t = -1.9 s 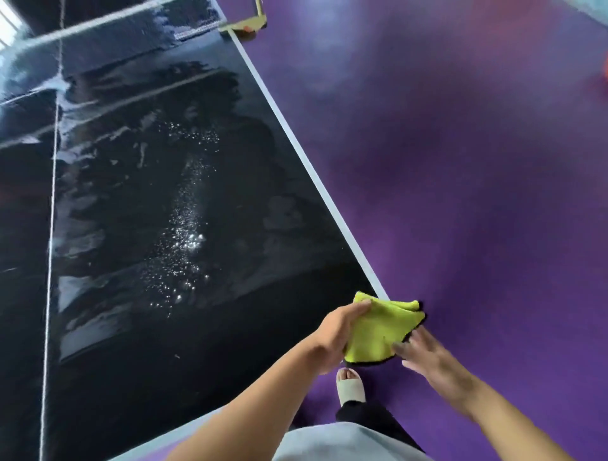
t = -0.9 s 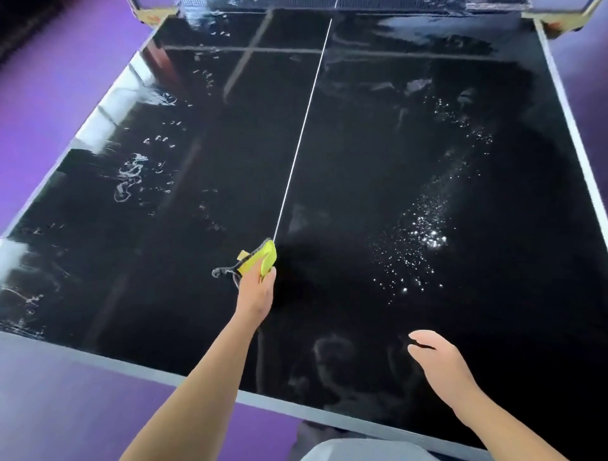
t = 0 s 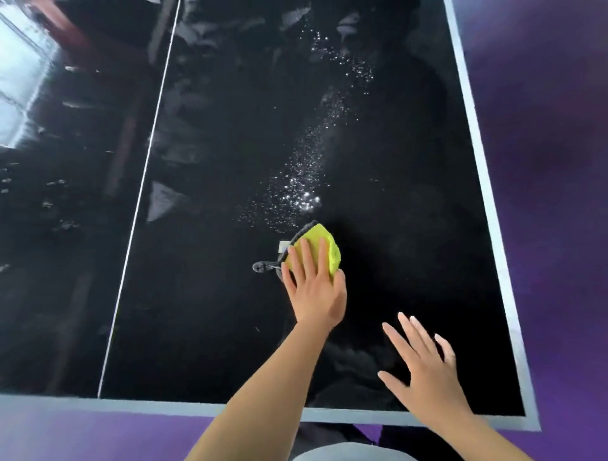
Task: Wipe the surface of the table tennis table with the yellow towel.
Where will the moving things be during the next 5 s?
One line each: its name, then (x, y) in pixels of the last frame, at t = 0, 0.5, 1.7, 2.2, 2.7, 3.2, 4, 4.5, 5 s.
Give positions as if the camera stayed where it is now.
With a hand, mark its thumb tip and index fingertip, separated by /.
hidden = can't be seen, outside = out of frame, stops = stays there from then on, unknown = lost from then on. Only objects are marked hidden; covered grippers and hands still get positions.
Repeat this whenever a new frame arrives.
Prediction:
yellow towel with dark trim: (313, 252) (589, 313) (565, 204) (470, 180) (306, 164) (149, 158) (244, 224) (426, 237) (555, 254)
left hand: (335, 269)/(317, 236) outside/(596, 319) (533, 194)/(538, 194) (425, 201)/(415, 189) (311, 266)/(295, 268) (331, 287)/(318, 317) (333, 286)/(320, 316) (343, 283)/(317, 310) (410, 311)/(378, 324)
right hand: (381, 371)/(387, 325) (591, 407)/(604, 370) (587, 198)/(547, 199) (478, 165)/(461, 200) (300, 162)/(295, 170) (167, 173)/(160, 170) (266, 225)/(245, 241) (451, 244)/(426, 258) (570, 253)/(543, 265)

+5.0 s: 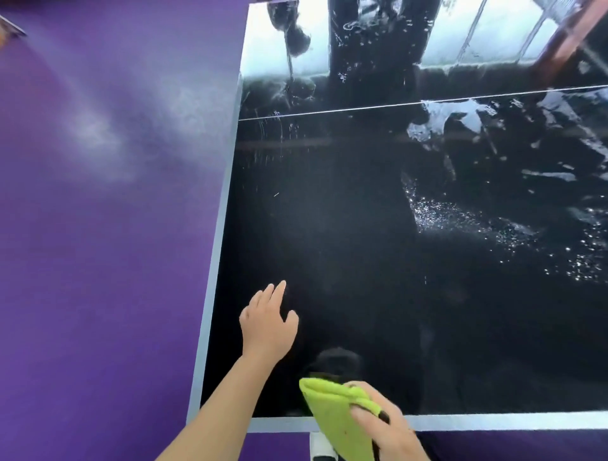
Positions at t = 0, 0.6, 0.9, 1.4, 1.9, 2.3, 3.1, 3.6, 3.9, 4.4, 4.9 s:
yellow towel with dark trim: (344, 416) (440, 200) (436, 146) (428, 106) (409, 172) (428, 291) (446, 347) (416, 246) (318, 253) outside outside
left hand: (291, 307)/(280, 280) (294, 203)/(274, 189) (320, 230)/(294, 217) (368, 238)/(333, 230) (369, 236)/(334, 228) (368, 245)/(342, 227) (323, 392)/(306, 362) (333, 402)/(301, 360) (328, 383)/(307, 360) (314, 441)/(294, 434) outside
right hand: (343, 423)/(332, 408) (451, 187)/(436, 183) (444, 132)/(432, 133) (421, 121)/(417, 114) (416, 184)/(394, 181) (426, 312)/(406, 291) (462, 322)/(447, 322) (394, 257)/(397, 234) (314, 277)/(298, 260) outside outside

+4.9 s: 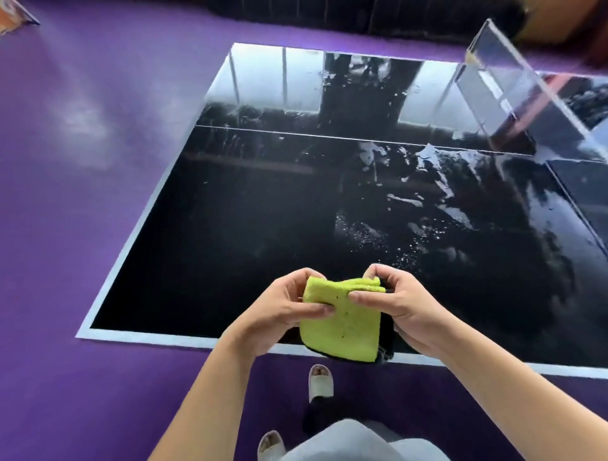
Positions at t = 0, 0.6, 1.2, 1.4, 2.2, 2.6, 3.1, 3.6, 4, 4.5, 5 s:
yellow towel with dark trim: (344, 320) (407, 244) (393, 152) (358, 161) (329, 398) (451, 221) (435, 164) (369, 197) (393, 296) (444, 315) (526, 231)
left hand: (334, 317)/(330, 295) (400, 223)/(393, 214) (311, 252)/(288, 235) (307, 259)/(287, 239) (280, 308)/(279, 296) (330, 263)/(319, 255) (356, 239)/(304, 227) (357, 239)/(306, 226) (359, 243)/(309, 227) (332, 244)/(335, 254) (374, 213)/(366, 210)
right hand: (345, 305)/(366, 296) (427, 225)/(397, 234) (378, 159)/(388, 153) (349, 173)/(349, 158) (325, 381)/(314, 390) (448, 219)/(444, 220) (416, 163)/(426, 164) (366, 216)/(356, 199) (386, 317)/(372, 296) (449, 307)/(440, 307) (529, 218)/(520, 222)

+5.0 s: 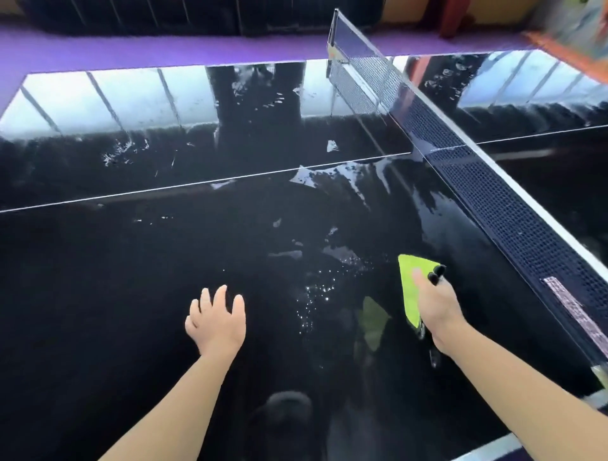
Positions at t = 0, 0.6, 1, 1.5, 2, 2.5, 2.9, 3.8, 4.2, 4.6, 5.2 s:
yellow towel with dark trim: (415, 287) (303, 169) (282, 213) (321, 407) outside (424, 264) (368, 163) (363, 325) (409, 458) (461, 383) (435, 188)
left hand: (232, 298)/(226, 290) (233, 293)/(207, 285) (235, 291)/(210, 282) (238, 294)/(212, 281) (298, 409)/(300, 367) (314, 308)/(281, 288) (339, 325)/(279, 288) (336, 327)/(281, 289) (283, 353)/(285, 328) (341, 304)/(313, 284) (353, 269)/(307, 270)
right hand: (414, 271)/(406, 273) (287, 181)/(290, 167) (274, 233)/(263, 217) (310, 451)/(294, 409) outside (432, 249)/(417, 247) (366, 166)/(365, 171) (366, 360)/(344, 332) outside (476, 365)/(449, 369) (418, 188)/(420, 189)

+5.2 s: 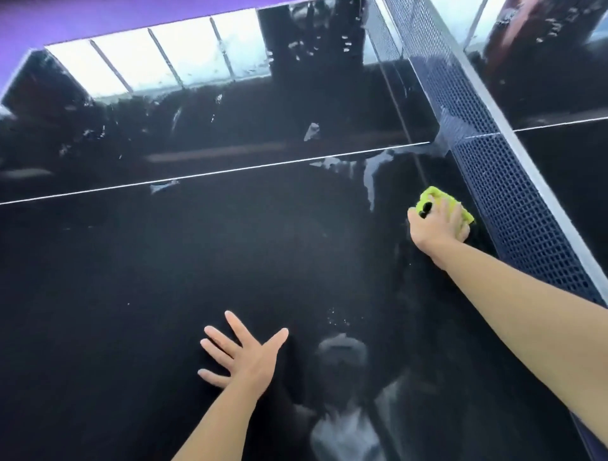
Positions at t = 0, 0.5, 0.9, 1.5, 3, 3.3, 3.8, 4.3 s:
yellow towel with dark trim: (444, 209) (299, 213) (332, 361) outside (413, 292) outside outside (524, 424)
left hand: (284, 324)/(226, 317) (283, 325)/(226, 315) (276, 348)/(230, 313) outside/(273, 399) (364, 365)/(288, 320) (330, 386)/(305, 350) (349, 459)/outside (353, 449)/(274, 390)
right hand: (414, 209)/(425, 206) (287, 237)/(278, 210) (317, 395)/(304, 350) outside (403, 322)/(388, 285) outside outside (487, 437)/(520, 402)

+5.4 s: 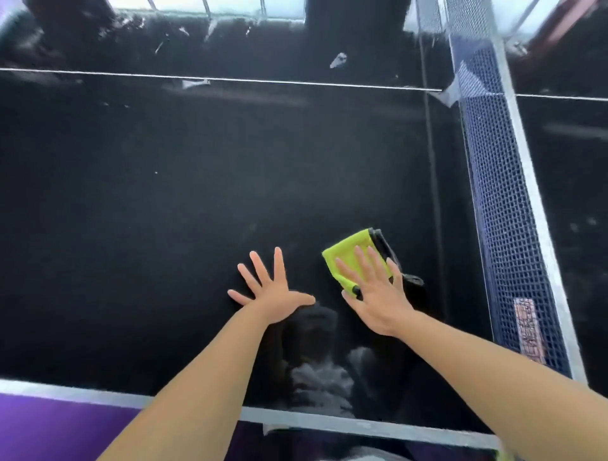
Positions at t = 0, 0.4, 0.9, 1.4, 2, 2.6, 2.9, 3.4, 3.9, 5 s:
yellow towel with dark trim: (357, 259) (243, 420) (348, 272) (197, 375) (394, 402) (390, 347) outside (467, 319) outside outside
left hand: (316, 299)/(278, 250) (179, 387)/(148, 349) (153, 413)/(139, 385) (81, 415)/(97, 394) (253, 387)/(268, 359) (261, 399)/(275, 350) (270, 411)/(285, 369) (304, 406)/(306, 361) (290, 417)/(307, 377) outside
right hand: (344, 289)/(337, 256) (221, 459)/(222, 415) (338, 270)/(336, 256) (190, 421)/(178, 390) (424, 402)/(392, 380) (377, 382)/(370, 348) outside (468, 353)/(446, 311) outside outside

